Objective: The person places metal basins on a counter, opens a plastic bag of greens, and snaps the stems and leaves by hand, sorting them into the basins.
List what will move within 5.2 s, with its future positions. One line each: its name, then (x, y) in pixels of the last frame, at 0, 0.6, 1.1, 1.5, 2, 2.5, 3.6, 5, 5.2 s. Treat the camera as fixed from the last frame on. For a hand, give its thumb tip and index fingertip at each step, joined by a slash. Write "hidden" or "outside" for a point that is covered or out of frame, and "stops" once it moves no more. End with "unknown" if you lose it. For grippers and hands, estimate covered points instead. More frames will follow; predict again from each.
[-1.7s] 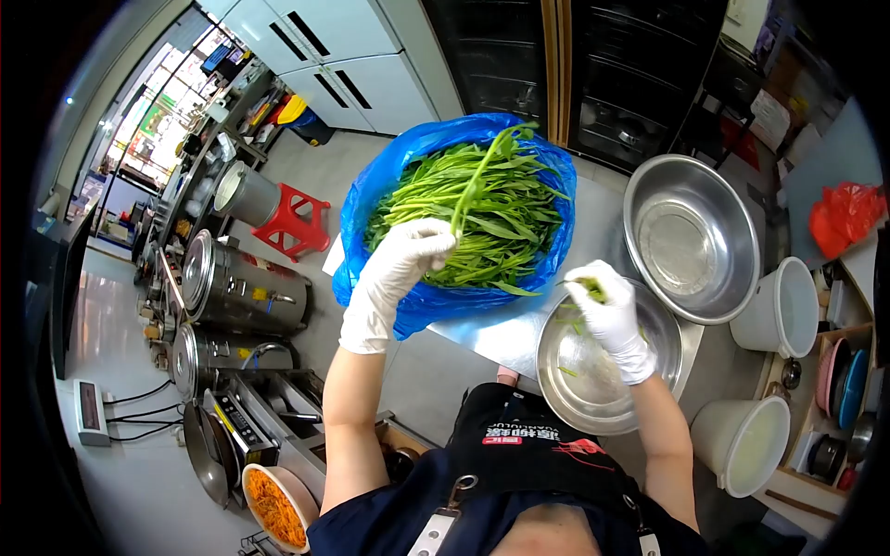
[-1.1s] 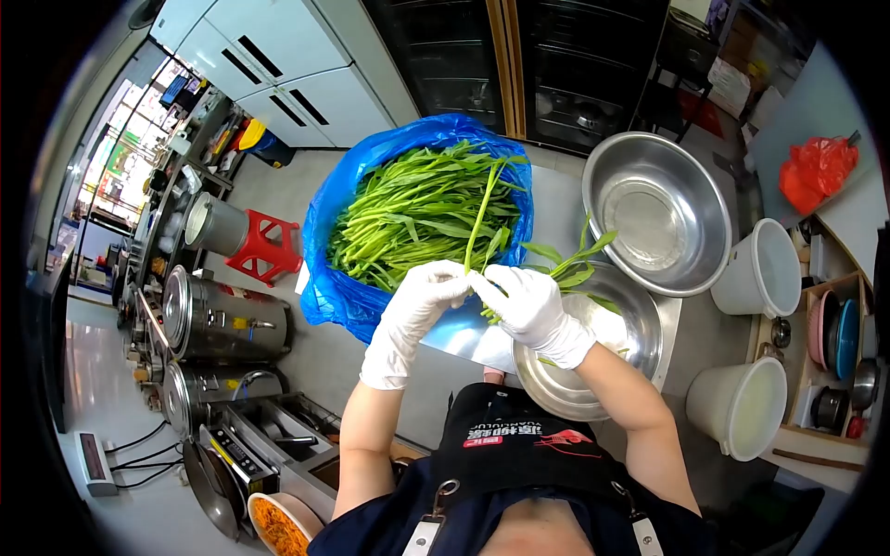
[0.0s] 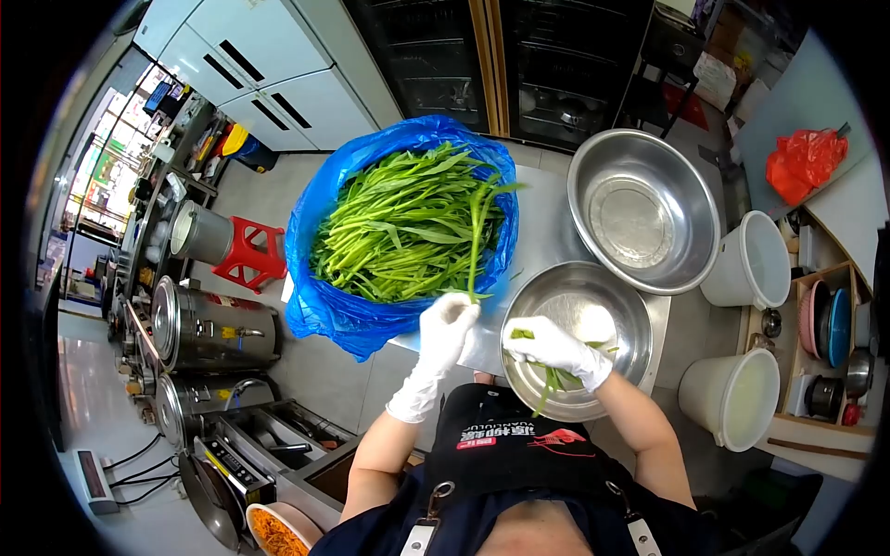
bunch of leafy greens: (553, 370) (630, 271) (642, 281) (646, 285) (640, 287) (625, 291) (619, 281) (651, 315) (648, 325)
leafy green stalk: (477, 234) (535, 275) (548, 278) (551, 286) (542, 296) (540, 293) (530, 301) hidden hidden
left hand: (475, 309)/(474, 304) (452, 322)/(455, 316) (454, 320)/(459, 314) (462, 327)/(464, 321) (464, 329)/(464, 321) (462, 321)/(463, 317) (486, 320)/(492, 310) (535, 330)/(541, 315) (548, 295)/(552, 287)
right hand: (506, 346)/(508, 351) (565, 288)/(554, 269) (576, 285)/(572, 267) (578, 281)/(578, 266) (575, 291)/(569, 280) (569, 302)/(567, 290) (545, 315)/(533, 291) (671, 275)/(662, 268) (666, 283)/(658, 278)

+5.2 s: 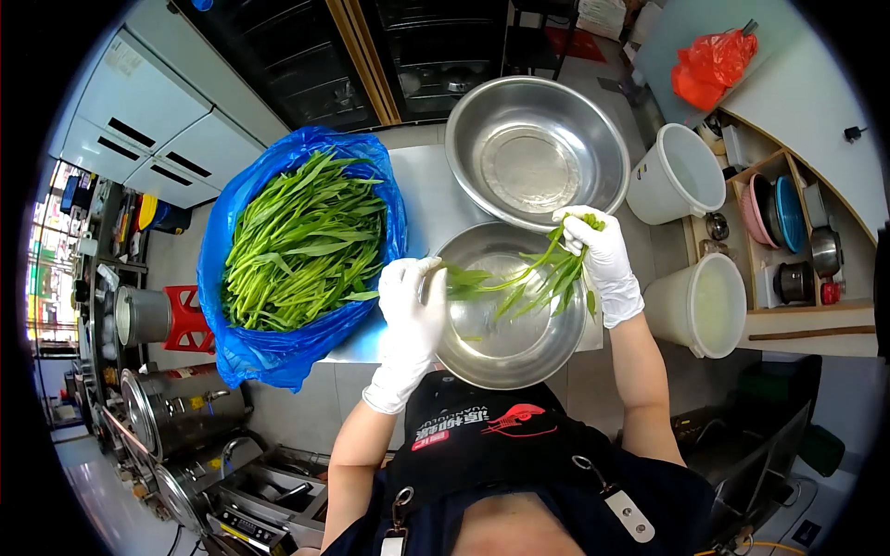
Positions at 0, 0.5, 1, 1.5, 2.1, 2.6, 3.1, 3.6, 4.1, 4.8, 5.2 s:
bunch of leafy greens: (559, 270) (533, 279) (505, 286) (505, 281) (462, 298) (465, 313) (467, 317) (446, 321) (381, 292) (388, 389) (420, 220)
leafy green stalk: hidden hidden hidden hidden hidden hidden (244, 242) (194, 221) (230, 248) (266, 255) (344, 253)
left hand: (438, 273)/(437, 264) (490, 289)/(487, 281) (464, 285)/(472, 289) (443, 262)/(447, 264) (451, 280)/(447, 269) (224, 289)/(219, 284) (221, 282)/(218, 275) (251, 305)/(260, 305) (301, 327)/(312, 325) (320, 322)/(319, 316) (343, 336)/(338, 331)
right hand: (565, 220)/(556, 218) (544, 222)/(532, 223) (554, 225)/(540, 234) (562, 235)/(550, 238) (460, 254)/(455, 259) (436, 276)/(442, 271) (448, 264)/(444, 273) (417, 278)/(412, 277) (332, 341)/(296, 321) (342, 341)/(352, 351) (374, 252)/(357, 237)

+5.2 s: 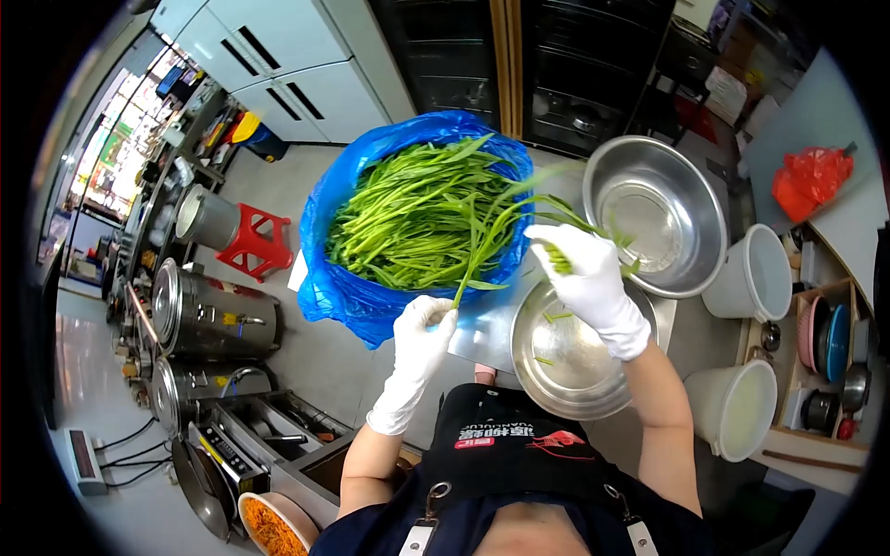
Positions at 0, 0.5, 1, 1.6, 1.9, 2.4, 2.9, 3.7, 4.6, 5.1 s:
bunch of leafy greens: (591, 239) (612, 254) (603, 271) (591, 329) (645, 312) (592, 329) (525, 262) (492, 283) (564, 253) (572, 266)
leafy green stalk: (485, 239) (527, 264) (534, 272) hidden hidden hidden hidden hidden hidden hidden
leafy green stalk: hidden hidden hidden hidden hidden (428, 188) (471, 225) (473, 255) (507, 260) (513, 258)
left hand: (453, 314)/(450, 307) (455, 322)/(459, 314) (475, 321)/(479, 316) (550, 348)/(556, 338) (435, 240)/(430, 240) (370, 215)/(365, 209) (402, 271)/(394, 265) (411, 293)/(413, 287) (402, 299)/(411, 287) (443, 296)/(444, 290)
right hand: (539, 250)/(533, 231) (545, 276)/(533, 263) (549, 284)/(539, 274) (602, 281)/(595, 275) (657, 283)/(650, 284) (593, 284)/(592, 288) (469, 270)/(463, 254) (470, 241)/(469, 241) (505, 284)/(489, 265) (512, 263)/(503, 254)

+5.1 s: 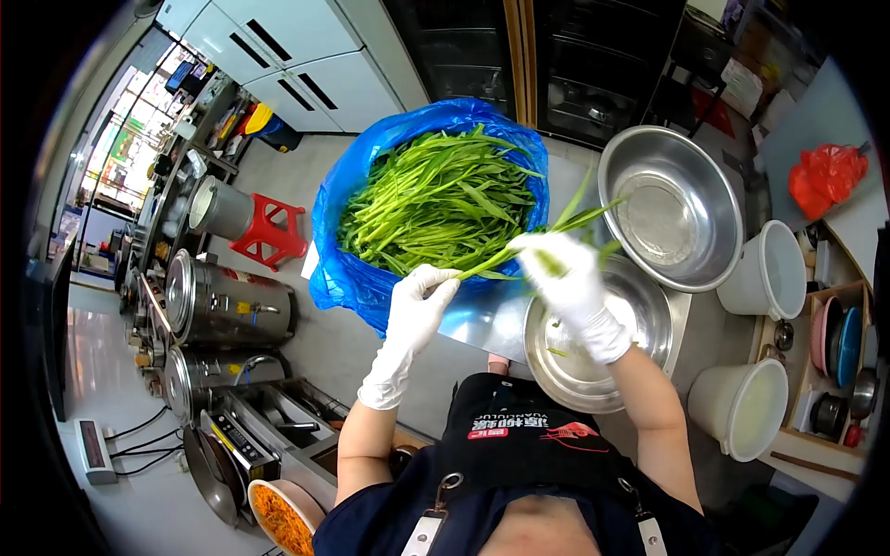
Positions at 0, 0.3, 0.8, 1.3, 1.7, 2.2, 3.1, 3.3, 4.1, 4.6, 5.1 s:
bunch of leafy greens: (584, 256) (589, 275) (639, 284) (694, 227) (672, 227) (665, 233) stops
leafy green stalk: (526, 247) (563, 252) hidden hidden hidden hidden hidden hidden hidden hidden hidden
bunch of leafy greens: hidden hidden hidden hidden (407, 201) (426, 179) (499, 201) (518, 222) (546, 272) (638, 299) (626, 297)
left hand: (454, 284)/(456, 279) (486, 292)/(490, 290) (574, 291)/(582, 284) (589, 353)/(597, 326) (371, 224)/(366, 216) (394, 228)/(395, 228) (470, 259)/(471, 256) (475, 269)/(472, 260) (498, 303)/(501, 292) (571, 338)/(575, 322) (388, 215)/(386, 212)
right hand: (524, 252)/(515, 243) (504, 303)/(494, 275) (640, 241)/(632, 237) (653, 222)/(653, 217) (638, 238)/(639, 213) (575, 230)/(573, 206) (474, 265)/(476, 258) (484, 269)/(483, 271) (526, 309)/(510, 277) (668, 248)/(660, 251) (631, 238)/(618, 249)

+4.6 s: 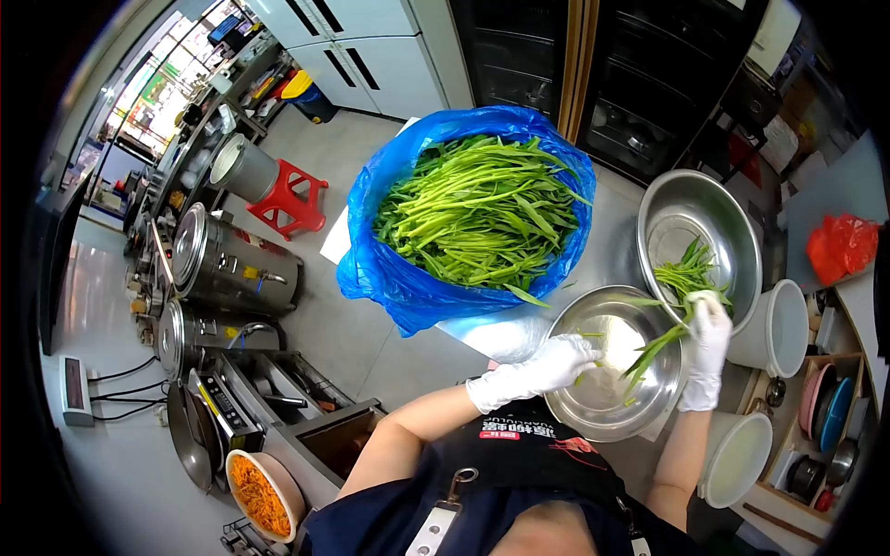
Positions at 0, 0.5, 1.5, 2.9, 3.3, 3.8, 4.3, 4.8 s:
bunch of leafy greens: (662, 342) (653, 339) (596, 342) (597, 309) (568, 301) (572, 302) (593, 331) (663, 337)
leafy green stalk: hidden hidden (516, 215) (544, 262) (543, 277) (540, 275) hidden hidden
left hand: (592, 368)/(598, 352) (436, 213)/(433, 210) (470, 242)/(474, 215) (449, 284)/(467, 271) (457, 295)/(473, 284) (485, 285)/(485, 275) (543, 334)/(551, 332) (476, 281)/(467, 274)
right hand: (699, 299)/(691, 300) (668, 283)/(654, 291) (573, 267)/(569, 260) (582, 248)/(579, 241) (545, 290)/(539, 275) (545, 294)/(542, 268) (596, 281)/(589, 278) (714, 285)/(701, 290)

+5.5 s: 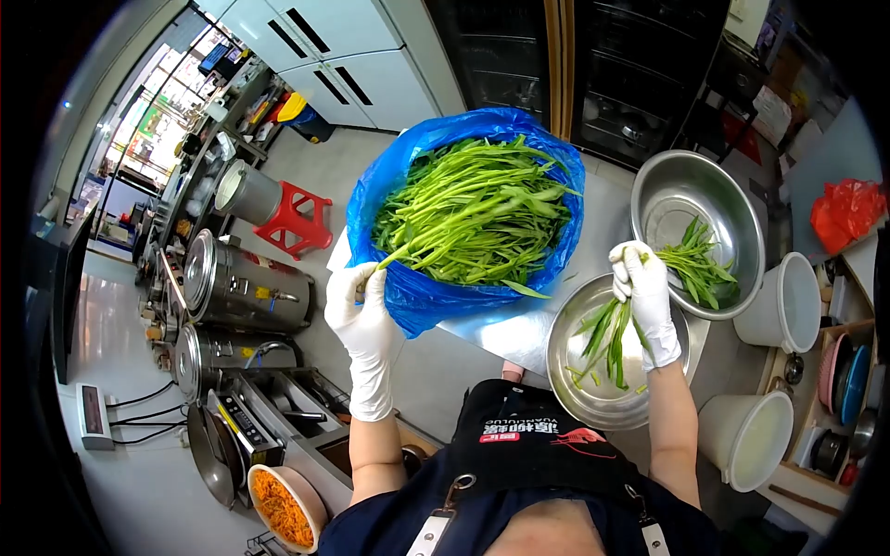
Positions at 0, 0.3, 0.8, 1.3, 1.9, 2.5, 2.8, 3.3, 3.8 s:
bunch of leafy greens: (610, 325) (595, 329) (573, 316) (574, 280) (631, 349) (642, 325) (612, 332) (597, 353) (566, 288)
leafy green stalk: (462, 218) (497, 252) (524, 254) (562, 250) hidden hidden hidden hidden hidden
leafy green stalk: hidden hidden hidden hidden hidden hidden (462, 233) (473, 229) (530, 279)
left hand: (383, 271)/(374, 268) (395, 291)/(388, 285) (471, 290)/(466, 283) (514, 282)/(514, 282) (598, 321)/(601, 320) (422, 256)/(417, 248) (414, 249)/(409, 251) (421, 275)/(416, 273) (458, 300)/(460, 289)
right hand: (625, 249)/(613, 258) (573, 263)/(569, 245) (548, 241)/(542, 244) (531, 299)/(516, 267) (637, 289)/(631, 284) (666, 278)/(657, 279) (631, 266)/(619, 271) (556, 286)/(554, 279) (480, 306)/(476, 289)

